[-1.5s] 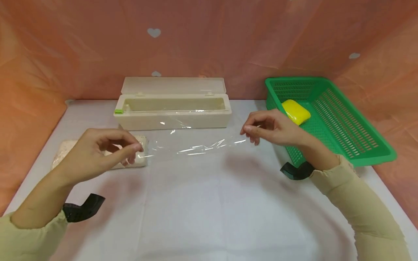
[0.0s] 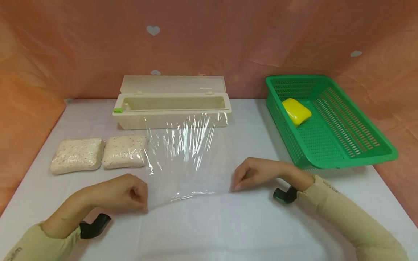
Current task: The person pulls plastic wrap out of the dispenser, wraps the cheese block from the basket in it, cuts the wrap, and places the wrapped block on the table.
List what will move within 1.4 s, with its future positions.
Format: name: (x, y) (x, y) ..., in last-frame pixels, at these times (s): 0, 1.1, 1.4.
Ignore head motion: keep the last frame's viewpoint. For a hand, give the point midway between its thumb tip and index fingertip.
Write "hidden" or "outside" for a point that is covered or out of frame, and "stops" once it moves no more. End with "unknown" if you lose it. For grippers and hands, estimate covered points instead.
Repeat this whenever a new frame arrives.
left hand: (141, 211) (132, 172) unknown
right hand: (233, 191) (235, 167) unknown

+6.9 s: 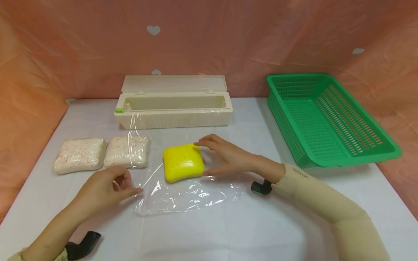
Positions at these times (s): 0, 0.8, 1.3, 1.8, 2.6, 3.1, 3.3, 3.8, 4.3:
clear plastic wrap sheet: (186, 168) (186, 169) (184, 160) (183, 153) stops
left hand: (133, 191) (144, 214) (137, 201) (135, 177) (138, 171) (128, 166) (139, 163) (169, 171) (169, 171)
right hand: (197, 163) (230, 200) (231, 181) unknown

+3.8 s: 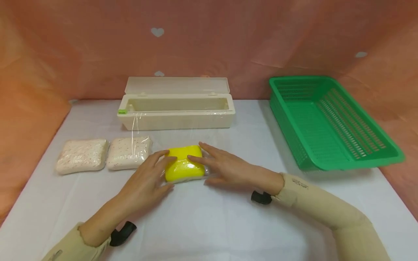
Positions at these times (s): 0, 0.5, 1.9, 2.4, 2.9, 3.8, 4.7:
yellow cheese block: (185, 163) (184, 163) (181, 135) stops
clear plastic wrap sheet: (184, 154) (183, 154) (181, 133) stops
left hand: (171, 173) (171, 172) (168, 133) (162, 132) (153, 141) (138, 125) (119, 116)
right hand: (195, 172) (192, 169) (195, 131) (195, 127) (210, 129) (217, 127) (221, 110)

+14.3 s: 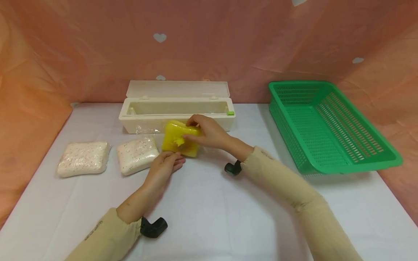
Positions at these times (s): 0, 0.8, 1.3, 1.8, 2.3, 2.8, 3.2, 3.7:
yellow cheese block: (182, 139) (196, 153) (197, 159) stops
clear plastic wrap sheet: (180, 138) (201, 160) (199, 166) stops
left hand: (175, 154) (179, 155) (182, 153) (179, 142) (188, 143) (189, 142) (185, 137) (187, 146)
right hand: (183, 132) (201, 147) (205, 155) (205, 138) (195, 143) (196, 139) (195, 137) (199, 141)

